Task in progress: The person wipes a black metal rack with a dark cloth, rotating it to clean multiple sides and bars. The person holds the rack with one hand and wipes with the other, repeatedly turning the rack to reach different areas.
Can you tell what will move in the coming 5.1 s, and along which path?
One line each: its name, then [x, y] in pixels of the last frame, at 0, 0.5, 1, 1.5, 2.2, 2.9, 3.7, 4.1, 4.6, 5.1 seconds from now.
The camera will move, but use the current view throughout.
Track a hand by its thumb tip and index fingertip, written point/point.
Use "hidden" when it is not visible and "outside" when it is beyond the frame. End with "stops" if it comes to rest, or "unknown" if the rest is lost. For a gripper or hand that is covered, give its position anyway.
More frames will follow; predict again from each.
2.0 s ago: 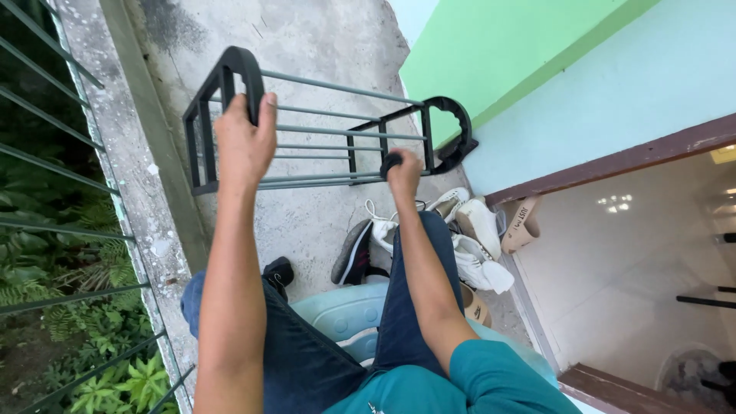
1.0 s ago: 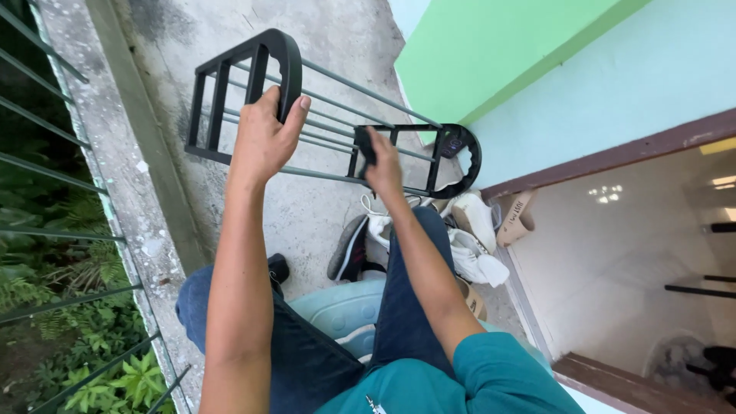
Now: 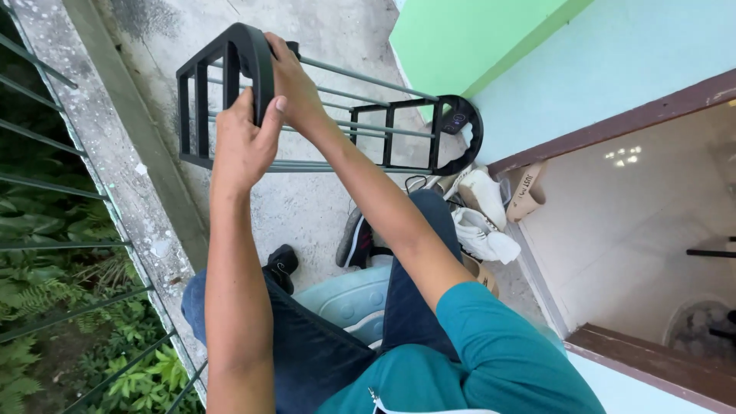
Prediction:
black metal shoe rack: [328, 117] [309, 124] [323, 116] [327, 115] [328, 121] [328, 86] [315, 97] [308, 91] [312, 93] [323, 100]
dark cloth: [291, 51] [420, 104] [406, 77] [439, 115] [331, 106] [387, 75] [344, 66] [336, 147] [335, 171] [339, 119]
left hand: [281, 98]/[263, 123] [266, 94]/[263, 126] [262, 91]/[262, 122] [265, 84]/[265, 113] [322, 120]/[333, 96] [360, 155]/[353, 127] [329, 117]/[329, 144] [316, 100]/[285, 78] [354, 108]/[320, 90] [342, 136]/[320, 147]
right hand: [250, 77]/[244, 49] [432, 103]/[434, 79] [403, 96]/[403, 70] [428, 147]/[431, 116] [316, 93]/[314, 77] [460, 45]/[400, 29] [354, 95]/[331, 83] [346, 160]/[330, 114] [346, 143]/[342, 144] [347, 124]/[337, 106]

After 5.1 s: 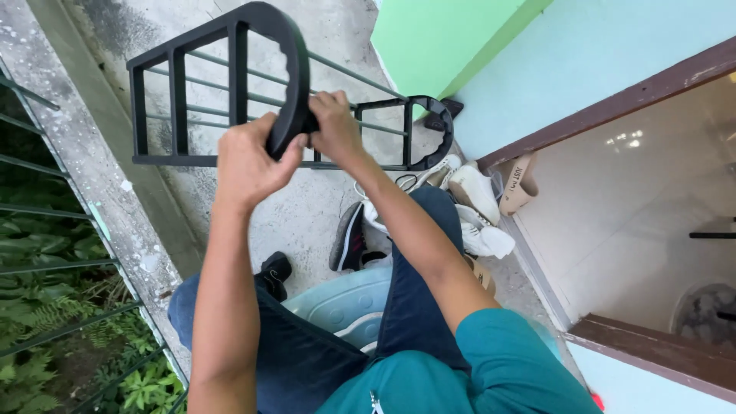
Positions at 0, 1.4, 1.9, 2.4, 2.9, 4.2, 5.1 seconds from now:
black metal shoe rack: [287, 103] [282, 121] [327, 120] [300, 124] [319, 132] [317, 146] [282, 128]
dark cloth: [311, 121] [442, 66] [259, 136] [305, 52] [272, 87] [410, 63] [311, 85]
left hand: [302, 138]/[282, 150] [114, 99]/[83, 110] [276, 134]/[252, 82] [237, 129]/[220, 94] [255, 129]/[243, 92] [230, 130]/[222, 101] [204, 108]/[190, 87]
right hand: [319, 125]/[307, 108] [432, 73]/[434, 71] [267, 155]/[267, 121] [331, 69]/[298, 34] [294, 119]/[253, 103] [424, 71]/[418, 38] [322, 111]/[305, 60]

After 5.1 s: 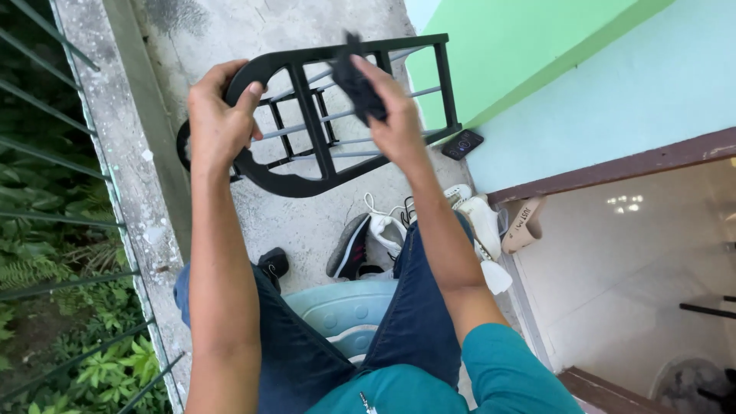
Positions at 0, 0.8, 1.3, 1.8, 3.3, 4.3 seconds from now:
black metal shoe rack: [322, 117] [325, 120] [313, 97] [319, 121] [287, 89] [330, 105]
dark cloth: [357, 83] [380, 78] [346, 126] [466, 99] [424, 57] [338, 91]
left hand: [256, 84]/[246, 63] [244, 77]/[242, 68] [196, 59]/[215, 61] [77, 73]/[19, 84] [309, 113]/[271, 77] [210, 81]/[229, 86]
right hand: [361, 110]/[358, 58] [405, 115]/[376, 60] [358, 152]/[340, 136] [464, 91]/[467, 90] [400, 81]/[447, 51] [339, 114]/[327, 76]

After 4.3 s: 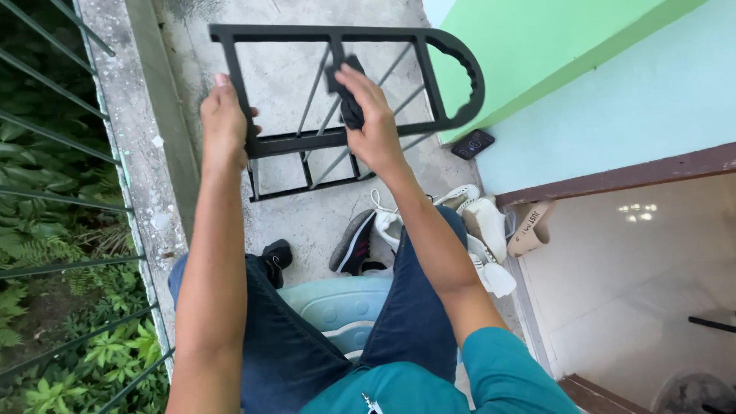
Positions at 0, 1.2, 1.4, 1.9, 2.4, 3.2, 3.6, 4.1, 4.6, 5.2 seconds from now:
black metal shoe rack: [339, 103] [384, 119] [378, 128] [389, 132] [390, 129] [376, 126] [395, 130] [412, 135] [380, 128] [381, 98]
dark cloth: [347, 90] [310, 29] [408, 73] [394, 72] [411, 78] [404, 117] [450, 118] [417, 80] [521, 186] [400, 66]
left hand: [219, 75]/[238, 80] [310, 112]/[283, 73] [302, 114]/[277, 80] [312, 123]/[305, 82] [319, 127]/[312, 83] [317, 120]/[303, 79] [329, 126]/[319, 86] [344, 130]/[333, 91] [287, 134]/[277, 87] [256, 74]/[273, 45]
right hand: [348, 113]/[337, 75] [342, 64]/[313, 16] [414, 95]/[415, 61] [406, 108]/[397, 59] [420, 104]/[415, 66] [407, 131]/[411, 108] [448, 103]/[456, 94] [426, 111]/[420, 69] [538, 167]/[541, 187] [372, 66]/[405, 34]

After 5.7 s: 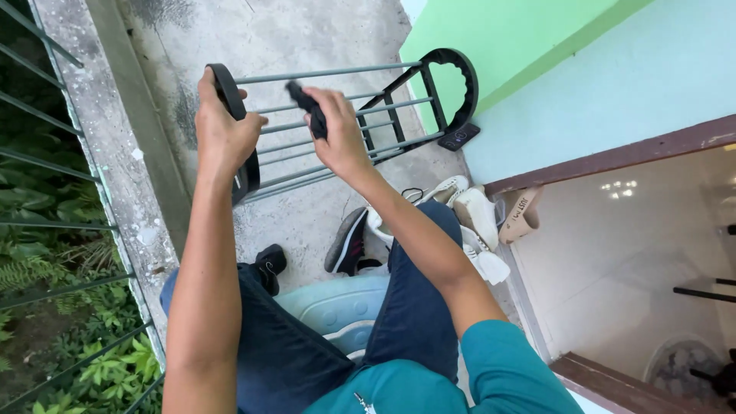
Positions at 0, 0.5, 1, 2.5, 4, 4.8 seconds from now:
black metal shoe rack: [339, 124] [358, 123] [370, 122] [346, 129] [342, 144] [306, 113]
dark cloth: [308, 108] [387, 113] [321, 88] [423, 124] [381, 85] [323, 125]
left hand: [261, 114]/[206, 69] [258, 98]/[233, 52] [279, 106]/[250, 58] [261, 107]/[230, 64] [337, 150]/[282, 88] [299, 116]/[285, 128]
right hand: [308, 116]/[305, 90] [400, 122]/[380, 112] [332, 126]/[312, 70] [440, 140]/[427, 121] [392, 98]/[388, 70] [324, 137]/[311, 109]

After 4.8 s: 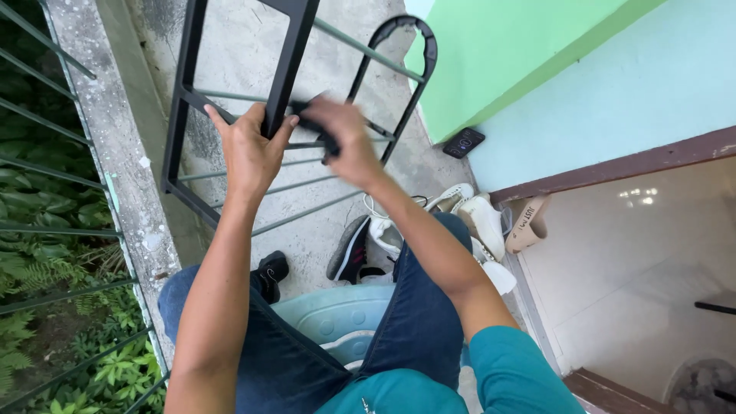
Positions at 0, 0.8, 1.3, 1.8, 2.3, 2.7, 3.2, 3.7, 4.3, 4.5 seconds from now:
black metal shoe rack: [299, 115] [325, 90] [340, 109] [368, 129] [355, 104] [331, 91] [288, 99] [271, 115] [316, 97] [315, 91]
dark cloth: [316, 127] [355, 107] [305, 74] [319, 86] [435, 72] [369, 84] [296, 148] [297, 139] [340, 83] [349, 76]
left hand: [292, 118]/[279, 129] [287, 142]/[251, 158] [331, 155]/[298, 162] [316, 156]/[294, 156] [213, 142]/[185, 165] [216, 110]/[194, 145] [287, 119]/[264, 120] [279, 160]/[243, 106] [277, 131]/[260, 156] [271, 124]/[252, 149]
right hand: [318, 139]/[303, 111] [357, 123]/[356, 93] [297, 92]/[309, 32] [313, 102]/[317, 61] [440, 93]/[444, 55] [374, 101]/[367, 65] [305, 152]/[296, 143] [305, 145]/[302, 134] [342, 87]/[337, 73] [348, 83]/[347, 63]

